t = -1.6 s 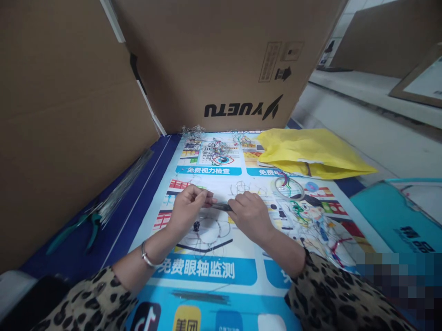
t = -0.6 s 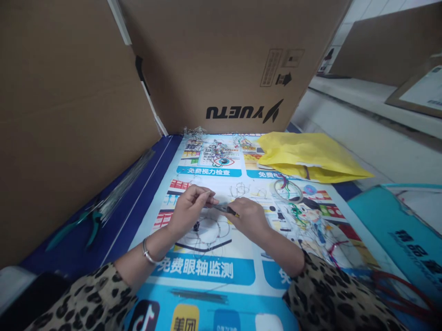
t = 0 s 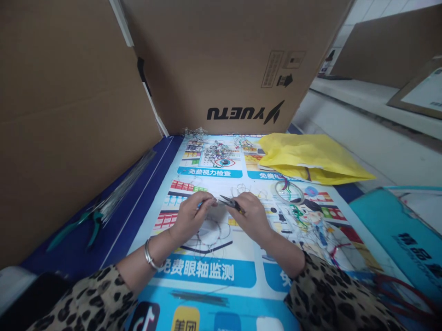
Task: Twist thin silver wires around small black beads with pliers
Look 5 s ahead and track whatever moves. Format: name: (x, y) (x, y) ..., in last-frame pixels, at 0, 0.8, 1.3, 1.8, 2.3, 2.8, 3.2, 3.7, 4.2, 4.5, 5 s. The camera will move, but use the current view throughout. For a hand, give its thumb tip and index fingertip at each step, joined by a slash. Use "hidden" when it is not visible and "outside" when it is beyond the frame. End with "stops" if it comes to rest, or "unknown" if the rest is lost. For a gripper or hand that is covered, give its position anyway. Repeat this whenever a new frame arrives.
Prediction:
dark needle-nose pliers: (235, 205) (233, 207) (231, 210) (233, 208) (232, 208) (232, 210) (230, 211) stops
left hand: (212, 200)/(215, 202) (218, 203)/(218, 209) (218, 203)/(215, 211) (213, 201)/(214, 206) (214, 211)/(209, 213) (209, 204)/(207, 211) (209, 204)/(209, 211) (210, 204)/(208, 211) (210, 205)/(208, 211) (211, 205)/(209, 211) (209, 203)/(210, 205)
right hand: (227, 206)/(230, 205) (225, 209)/(232, 215) (224, 212)/(233, 219) (225, 210)/(232, 216) stops

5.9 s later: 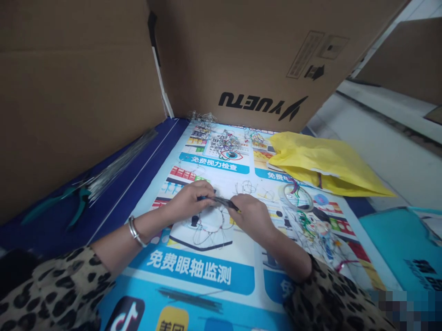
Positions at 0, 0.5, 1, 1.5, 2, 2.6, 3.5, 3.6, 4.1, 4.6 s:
dark needle-nose pliers: (229, 204) (238, 213) (233, 213) (232, 213) (226, 212) stops
looped thin silver wire piece with beads: (212, 208) (214, 213) (214, 218) (213, 217) (211, 218) stops
left hand: (216, 202)/(216, 204) (213, 200)/(213, 203) (216, 204)/(216, 205) (214, 204)/(212, 207) (214, 203)/(212, 206) (212, 204)/(212, 207) (211, 203)/(212, 208) (210, 203)/(211, 208) (209, 205)/(212, 209) (207, 205)/(212, 211)
right hand: (231, 208)/(233, 209) (240, 216)/(246, 215) (243, 215)/(243, 219) (233, 216)/(239, 214) (226, 218)/(234, 215) (223, 216)/(232, 216) stops

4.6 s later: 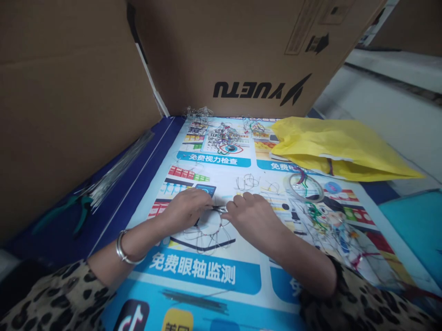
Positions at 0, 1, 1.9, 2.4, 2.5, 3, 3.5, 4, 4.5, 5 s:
dark needle-nose pliers: (224, 210) (224, 210) (230, 215) (226, 213) (225, 213) (240, 208) (230, 205) (238, 204) (240, 205) (237, 204)
right hand: (224, 217)/(234, 215) (224, 215)/(234, 216) (230, 219)/(239, 220) (227, 217)/(234, 218) (227, 218)/(235, 219) (239, 212)/(250, 213) (229, 210)/(239, 210) (238, 209)/(249, 210) (240, 210)/(252, 210) (236, 209)/(247, 209)

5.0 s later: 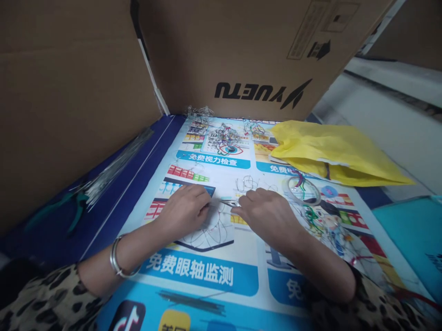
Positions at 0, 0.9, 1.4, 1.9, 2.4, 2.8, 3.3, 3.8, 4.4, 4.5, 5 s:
dark needle-nose pliers: (236, 205) (228, 231) (236, 225) (240, 222) (241, 223) (242, 223) (252, 217) stops
right hand: (235, 210)/(246, 210) (230, 235)/(240, 234) (239, 230)/(246, 227) (242, 227)/(249, 224) (242, 228)/(250, 227) (245, 228)/(252, 228) (254, 223)/(263, 224) (252, 224)/(263, 227) stops

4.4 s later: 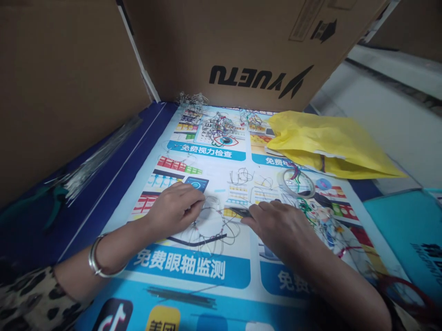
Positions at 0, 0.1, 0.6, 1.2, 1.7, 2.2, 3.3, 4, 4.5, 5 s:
dark needle-nose pliers: (243, 212) (243, 212) (244, 213) (243, 213) (242, 212) (241, 213) (240, 214) (232, 222) stops
left hand: (200, 201)/(203, 204) (200, 201)/(203, 204) (199, 200)/(202, 203) (200, 199)/(204, 202) (201, 200)/(204, 201) (201, 201)/(205, 201) (201, 207)/(202, 212) (201, 206)/(199, 210) (203, 207)/(202, 210) (204, 211)/(200, 216)
right hand: (246, 219)/(257, 221) (246, 219)/(257, 221) (247, 218)/(258, 221) (245, 219)/(257, 222) (244, 218)/(255, 220) (243, 218)/(253, 220) (241, 219)/(251, 220) (235, 227)/(245, 229) (233, 230)/(243, 232) (231, 228)/(241, 231)

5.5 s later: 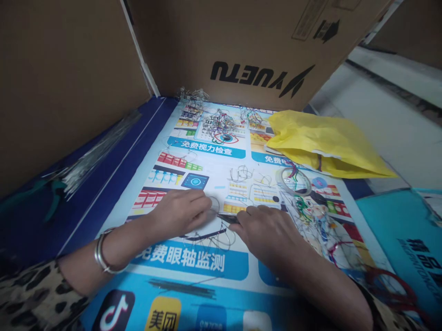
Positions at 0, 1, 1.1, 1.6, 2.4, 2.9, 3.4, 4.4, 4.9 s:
left hand: (206, 209)/(200, 212) (208, 208)/(202, 212) (208, 207)/(202, 212) (209, 206)/(206, 210) (209, 208)/(204, 214) (211, 211)/(205, 216) (212, 216)/(211, 217) stops

